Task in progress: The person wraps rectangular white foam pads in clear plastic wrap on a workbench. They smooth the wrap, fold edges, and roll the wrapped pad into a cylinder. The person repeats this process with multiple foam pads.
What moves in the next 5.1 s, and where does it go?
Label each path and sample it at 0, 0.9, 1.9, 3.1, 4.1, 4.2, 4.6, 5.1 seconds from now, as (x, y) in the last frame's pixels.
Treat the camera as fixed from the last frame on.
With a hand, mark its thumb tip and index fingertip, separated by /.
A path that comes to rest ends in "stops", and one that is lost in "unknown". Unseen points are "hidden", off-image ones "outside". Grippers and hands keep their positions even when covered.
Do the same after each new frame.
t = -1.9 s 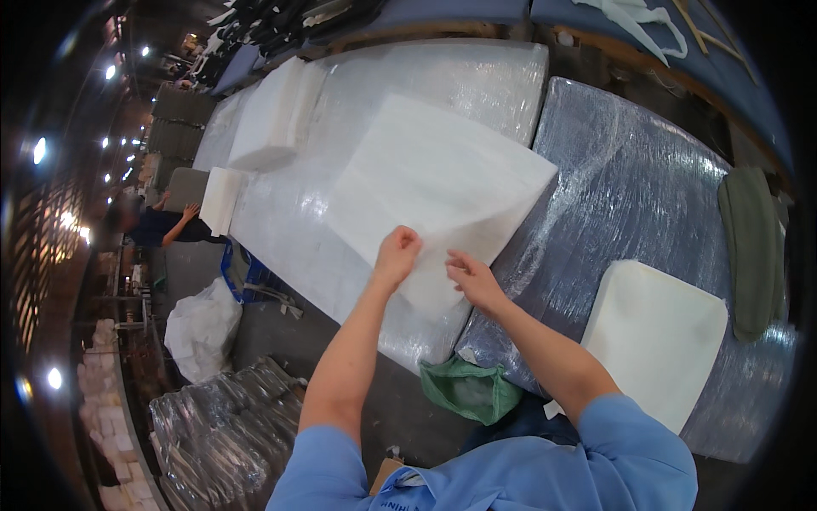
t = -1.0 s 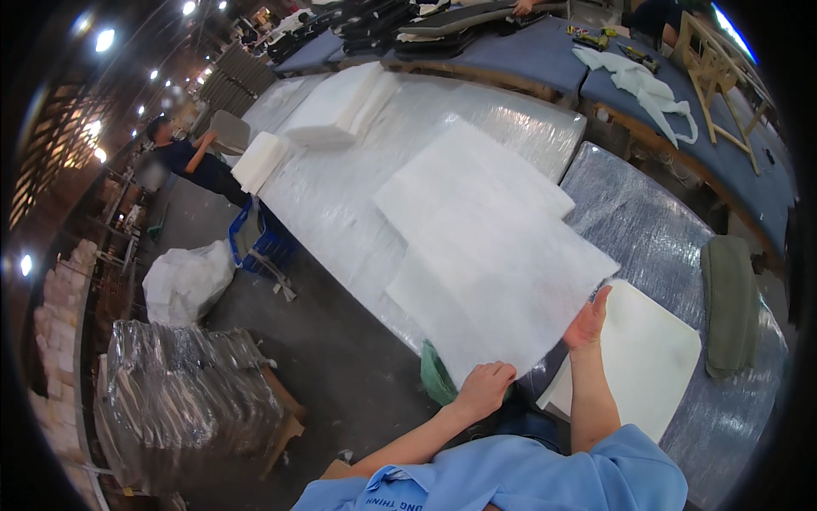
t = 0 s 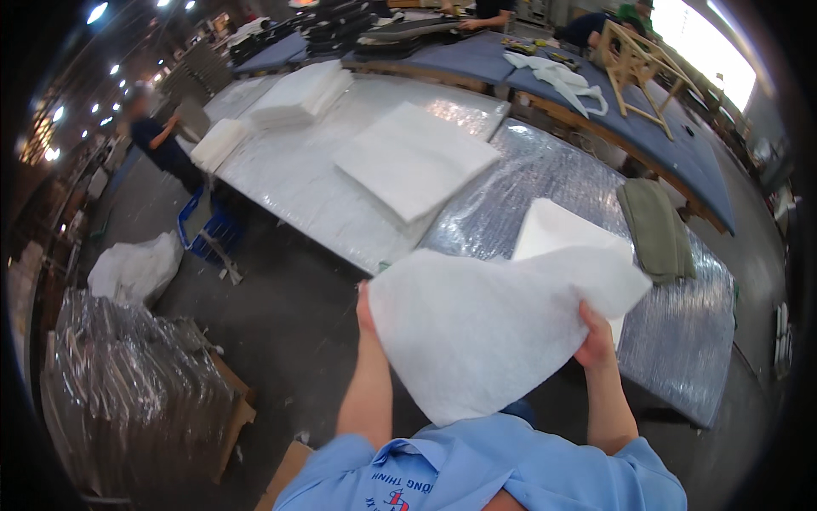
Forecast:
thin white batting sheet: (485, 326) (341, 318) (569, 250) (563, 256) (561, 259) stops
left hand: (366, 279)/(398, 269) (235, 314)/(243, 284) (524, 177)/(519, 184) (502, 241)/(493, 243) (485, 257)/(478, 268) (482, 262)/(479, 272) (484, 270)/(477, 278) (488, 257)/(478, 266)
right hand: (583, 303)/(566, 286) (439, 300)/(430, 288) (629, 237)/(629, 240) (617, 293)/(618, 300) (622, 311)/(617, 321) (619, 318)/(613, 330) (616, 321)/(611, 334) (615, 316)/(610, 327)

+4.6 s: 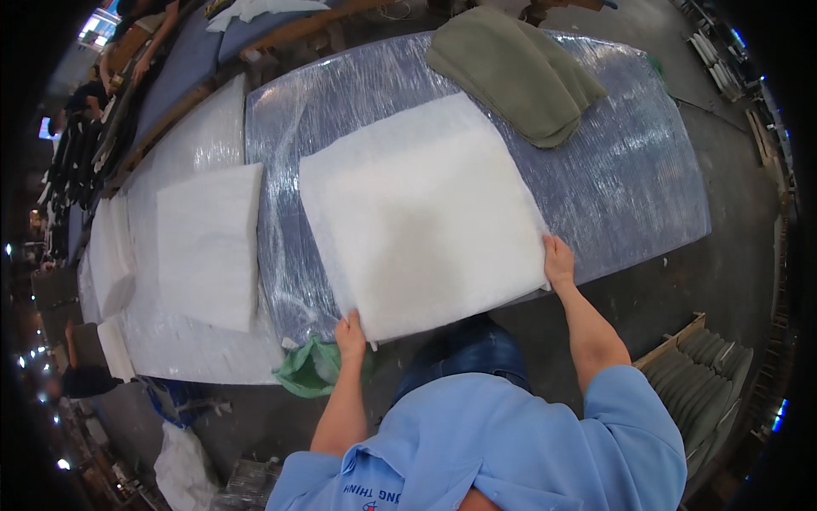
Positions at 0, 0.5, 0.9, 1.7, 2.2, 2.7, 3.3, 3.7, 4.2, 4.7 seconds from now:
left hand: (355, 307)/(358, 310) (347, 288)/(350, 295) (324, 245)/(333, 261) (319, 215)/(325, 225) (312, 187)/(318, 196) (311, 180)/(317, 192) (316, 167)/(319, 181) (305, 184)/(320, 195) (307, 196)/(321, 206) (310, 210)/(317, 227)
right hand: (544, 233)/(546, 247) (540, 227)/(541, 237) (515, 178)/(521, 189) (512, 157)/(519, 167) (487, 126)/(498, 141) (478, 123)/(485, 136) (481, 121)/(488, 133) (495, 121)/(501, 143) (501, 132)/(506, 144) (507, 149)/(518, 154)

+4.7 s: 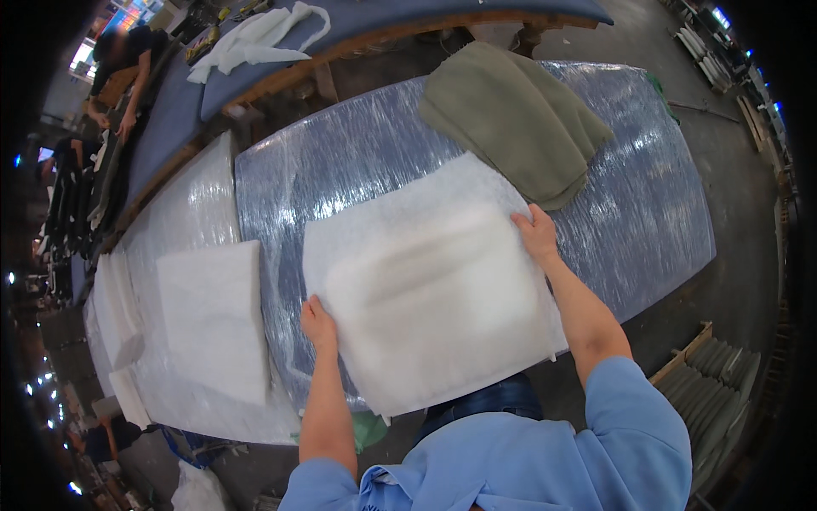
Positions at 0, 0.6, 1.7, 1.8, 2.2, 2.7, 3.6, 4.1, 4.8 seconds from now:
left hand: (312, 292)/(321, 307) (325, 309)/(326, 310) (371, 352)/(367, 348) (358, 349)/(355, 345) (383, 376)/(377, 370) (380, 393)/(377, 385) (356, 384)/(360, 384) (357, 371)/(366, 370) (376, 391)/(365, 381)
right hand: (511, 214)/(522, 216) (506, 240)/(513, 229) (519, 292)/(522, 283) (523, 287)/(527, 279) (526, 308)/(530, 295) (543, 318)/(543, 307) (565, 295)/(556, 302) (554, 294)/(553, 301) (540, 328)/(548, 314)

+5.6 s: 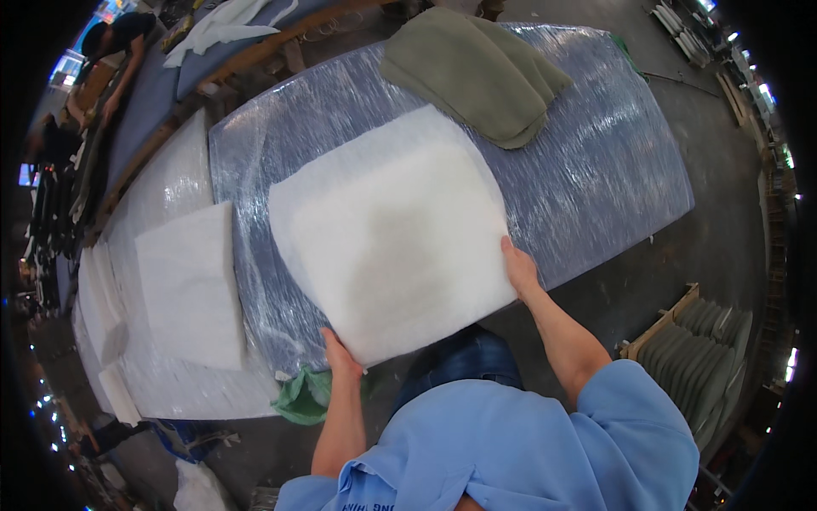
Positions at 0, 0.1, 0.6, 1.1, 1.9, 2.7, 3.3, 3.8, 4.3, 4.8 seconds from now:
left hand: (321, 326)/(344, 320) (327, 322)/(340, 326) (293, 283)/(304, 285) (302, 276)/(313, 282) (332, 295)/(332, 297) (329, 294)/(322, 294) (317, 266)/(311, 265) (303, 257)/(316, 261) (283, 251)/(292, 256) (288, 244)/(296, 247)
right hand: (502, 238)/(505, 253) (499, 242)/(510, 250) (490, 182)/(490, 193) (497, 190)/(501, 200) (477, 214)/(489, 208) (501, 186)/(505, 201) (468, 172)/(472, 185) (471, 165)/(470, 186) (467, 146)/(463, 155) (465, 146)/(471, 152)

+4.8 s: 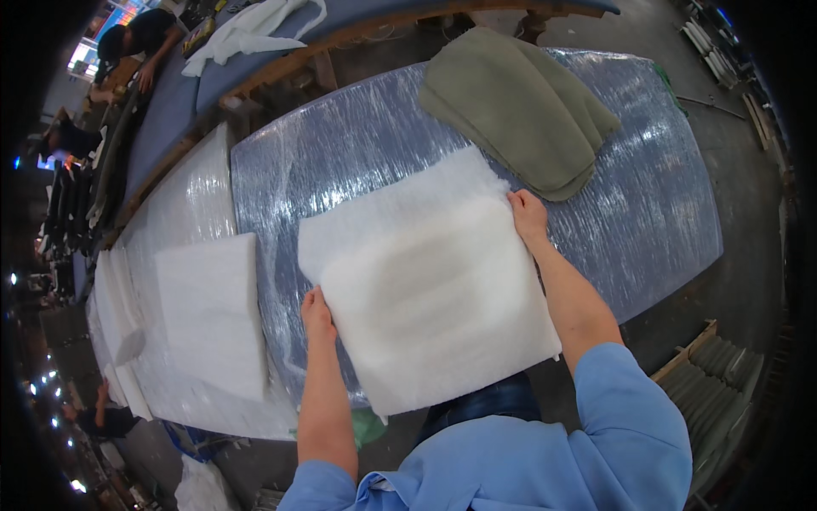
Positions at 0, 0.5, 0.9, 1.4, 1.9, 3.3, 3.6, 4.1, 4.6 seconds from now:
left hand: (316, 283)/(323, 286) (338, 304)/(330, 298) (330, 289)/(338, 288) (300, 287)/(306, 291) (333, 262)/(342, 269) (354, 373)/(368, 375) (363, 387)/(376, 390) (370, 387)/(364, 383) (446, 371)/(431, 344)
right hand: (508, 193)/(513, 199) (507, 225)/(514, 216) (502, 207)/(504, 226) (511, 199)/(519, 203) (488, 188)/(498, 205) (552, 293)/(538, 302) (548, 313)/(541, 323) (540, 312)/(546, 307) (448, 340)/(435, 310)

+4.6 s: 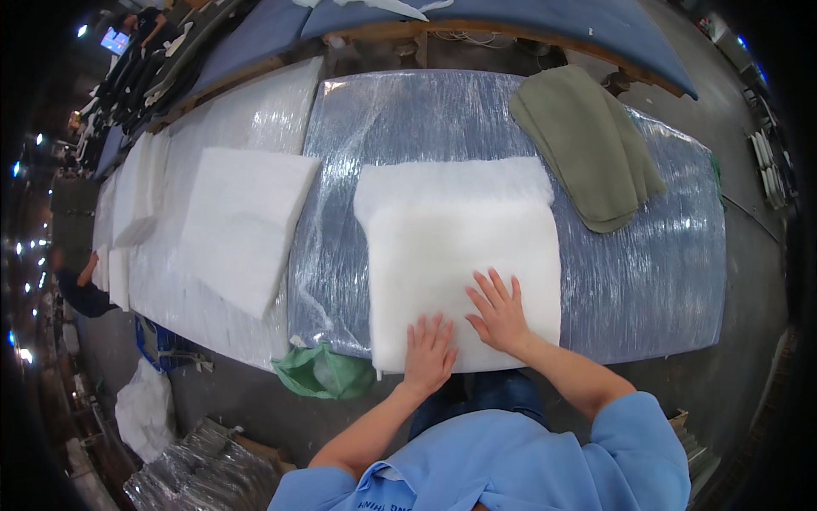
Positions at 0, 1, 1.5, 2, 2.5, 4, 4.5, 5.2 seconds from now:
thin white batting sheet: (461, 266) (469, 284) (414, 244) (336, 369) (306, 430) (344, 341) (351, 360) (351, 367)
rectangular white foam pad: hidden hidden hidden (432, 375) (361, 364) (449, 360) (418, 337) (435, 367)
left hand: (454, 345)/(451, 314) (363, 223)/(359, 235) (227, 229)/(225, 209) (338, 353)/(348, 318) (288, 369)/(285, 336) (250, 361)/(257, 323) (254, 301)/(234, 275) (356, 418)/(374, 381)
right hand: (467, 316)/(466, 283) (546, 244)/(542, 236) (521, 311)/(539, 279) (456, 436)/(438, 414) (375, 369)/(358, 348) (340, 293)/(336, 291) (332, 322)/(328, 324) (339, 310)/(334, 314)

